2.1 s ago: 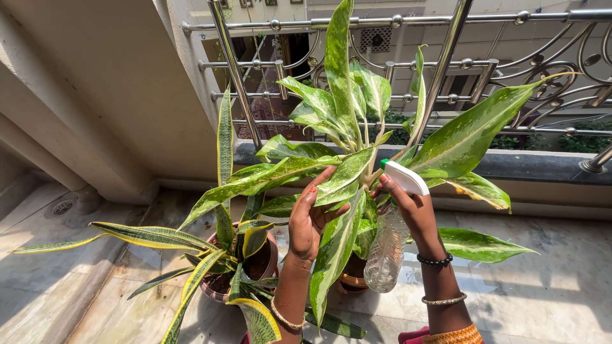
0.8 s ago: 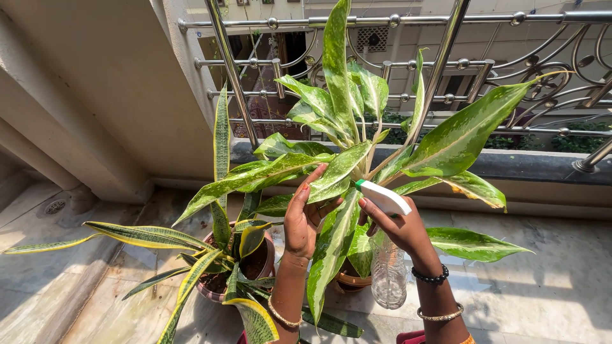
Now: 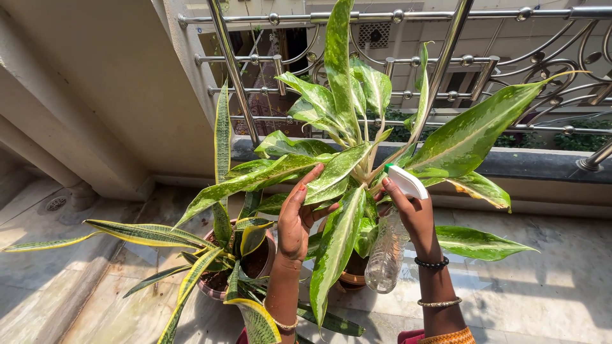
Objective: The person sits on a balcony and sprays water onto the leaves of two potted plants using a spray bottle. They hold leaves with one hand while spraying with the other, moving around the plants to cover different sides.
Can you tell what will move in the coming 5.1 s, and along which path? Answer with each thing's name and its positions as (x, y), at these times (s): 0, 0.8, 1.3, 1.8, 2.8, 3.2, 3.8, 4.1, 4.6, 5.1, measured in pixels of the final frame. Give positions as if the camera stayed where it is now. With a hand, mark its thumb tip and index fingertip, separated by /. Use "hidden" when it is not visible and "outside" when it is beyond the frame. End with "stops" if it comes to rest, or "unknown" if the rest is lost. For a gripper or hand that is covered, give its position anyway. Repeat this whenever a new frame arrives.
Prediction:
left hand: (301, 186)/(319, 167) (302, 185)/(318, 166) (327, 157)/(332, 141) (372, 151)/(360, 135) (368, 163)/(366, 141) (368, 168)/(366, 146) (374, 171)/(369, 148) (374, 171)/(374, 149) (363, 169)/(354, 143) (366, 136)/(353, 114)
right hand: (387, 182)/(382, 182) (382, 187)/(378, 189) (381, 185)/(378, 183) (387, 184)/(384, 184) (388, 180)/(385, 190) (396, 178)/(395, 184) (392, 185)/(393, 201) (380, 188)/(381, 197) (381, 179)/(377, 187) (378, 179)/(374, 183)

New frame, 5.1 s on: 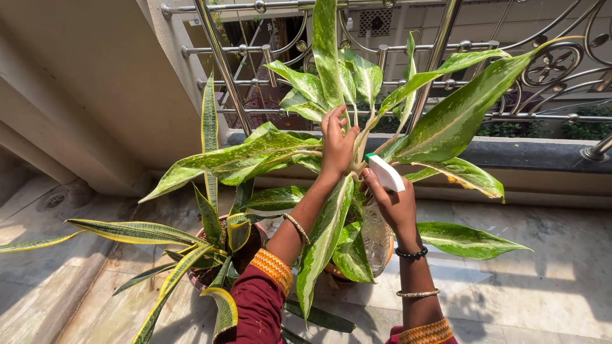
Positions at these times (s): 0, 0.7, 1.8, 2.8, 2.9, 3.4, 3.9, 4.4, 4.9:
clear spray bottle with white trigger head: (379, 218) (382, 216) (450, 236) (452, 268) (453, 272) (454, 276) (443, 261) (431, 257) (428, 252)
left hand: (356, 127)/(343, 104) (368, 89)/(349, 82) (401, 121)/(407, 99) (353, 179)/(376, 161) (349, 179)/(374, 159) (338, 183)/(368, 159) (350, 196)/(374, 179) (369, 215)/(379, 205) (377, 228)/(384, 221)
right hand: (366, 172)/(362, 175) (373, 170)/(369, 169) (451, 189)/(442, 181) (412, 239)/(415, 237) (413, 244)/(418, 242) (404, 248)/(409, 240) (406, 228)/(410, 224) (396, 222)/(395, 207) (395, 213)/(399, 202)

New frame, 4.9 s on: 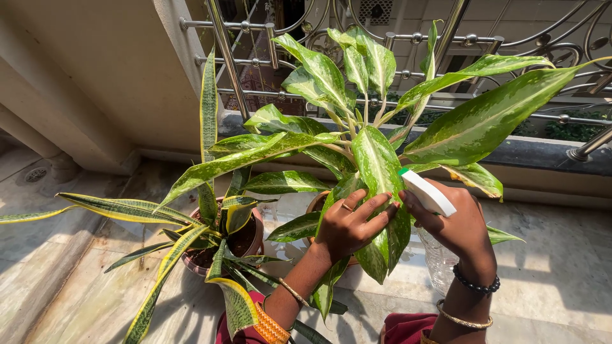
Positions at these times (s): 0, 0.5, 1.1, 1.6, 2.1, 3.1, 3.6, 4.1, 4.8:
clear spray bottle with white trigger head: (435, 239) (429, 231) (426, 235) (412, 235) (358, 251) (374, 232) (375, 226) (372, 232) (365, 254)
left hand: (384, 215)/(391, 207) (390, 224)/(384, 223) (387, 231)/(383, 230) (331, 170)/(325, 154) (294, 171)/(297, 151) (279, 171)/(286, 137) (272, 167)/(278, 136) stops
right hand: (405, 200)/(407, 189) (403, 187)/(406, 181) (397, 191)/(403, 179) (387, 195)/(389, 192) (327, 226)/(331, 214) (365, 188)/(356, 193) (365, 175)/(359, 176) (358, 186)/(352, 188) (334, 219)/(331, 215)

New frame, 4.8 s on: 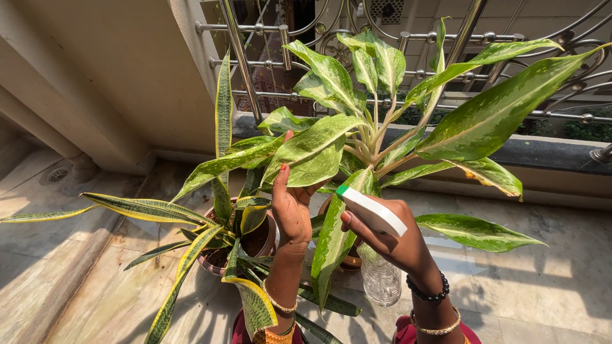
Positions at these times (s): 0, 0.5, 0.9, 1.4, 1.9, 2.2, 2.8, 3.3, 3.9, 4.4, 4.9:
clear spray bottle with white trigger head: (377, 252) (392, 243) (390, 235) (390, 233) (385, 237) (382, 248) (400, 234) (420, 228) (420, 225) (410, 220) (398, 219)
left hand: (283, 166)/(289, 136) (282, 165)/(288, 136) (282, 164)/(290, 136) (282, 164)/(291, 137) (283, 165)/(290, 138) (282, 165)/(290, 136) (285, 166)/(295, 141) (319, 112)/(336, 96) (304, 45)/(296, 39) (323, 64)/(323, 62) (328, 63)/(312, 66)
right hand: (345, 218)/(343, 214) (363, 200)/(361, 204) (371, 189)/(366, 186) (373, 185)/(368, 184) (360, 197)/(359, 203) (349, 210)/(351, 212) (383, 192)/(375, 191) (405, 181)/(400, 175) (405, 175)/(400, 172) (392, 167)/(390, 170) (377, 169)/(376, 166)

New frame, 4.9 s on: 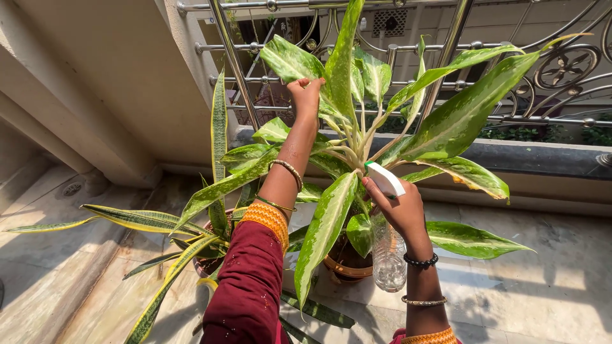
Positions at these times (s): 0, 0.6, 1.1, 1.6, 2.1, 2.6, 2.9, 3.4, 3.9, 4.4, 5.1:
clear spray bottle with white trigger head: (387, 231) (376, 235) (346, 243) (336, 250) (352, 243) (369, 242) (370, 236) (377, 229) (375, 219) (363, 221) (359, 221)
left hand: (322, 80)/(308, 83) (280, 103)/(283, 110) (283, 149)/(288, 139) (280, 171)/(289, 158) (277, 164)/(288, 148) (278, 180)/(284, 159) (281, 190)/(290, 170) (278, 193)/(289, 175) (275, 187)/(289, 170) (281, 189)/(295, 172) (284, 190)/(300, 173)
right hand: (365, 182)/(365, 179) (346, 192)/(348, 190) (319, 207)/(321, 209) (300, 215)/(305, 213) (320, 198)/(323, 206) (339, 194)/(338, 195) (348, 190)/(346, 193) (357, 181)/(355, 187) (358, 167)/(357, 176) (348, 177)/(346, 180) (344, 182)/(343, 178)

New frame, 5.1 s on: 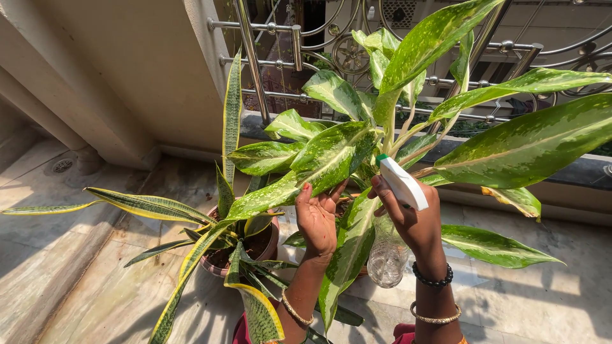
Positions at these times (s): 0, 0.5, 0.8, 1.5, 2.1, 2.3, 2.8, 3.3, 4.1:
clear spray bottle with white trigger head: (390, 226) (371, 241) (368, 248) (367, 246) (374, 229) (375, 229) (383, 235) (429, 243) (473, 275)
left hand: (305, 187)/(322, 169) (304, 186)/(323, 172) (310, 200)/(315, 178) (307, 187)/(331, 174) (309, 186)/(330, 167) (311, 187)/(332, 169) (314, 186)/(329, 167) (367, 207)/(382, 176) (398, 215)/(411, 200)
right hand: (377, 183)/(373, 179) (345, 204)/(346, 194) (334, 215)/(336, 208) (337, 210)/(339, 201) (354, 188)/(353, 190) (355, 189)/(354, 186) (357, 194)/(360, 197) (409, 199)/(412, 194) (429, 230)/(435, 230)

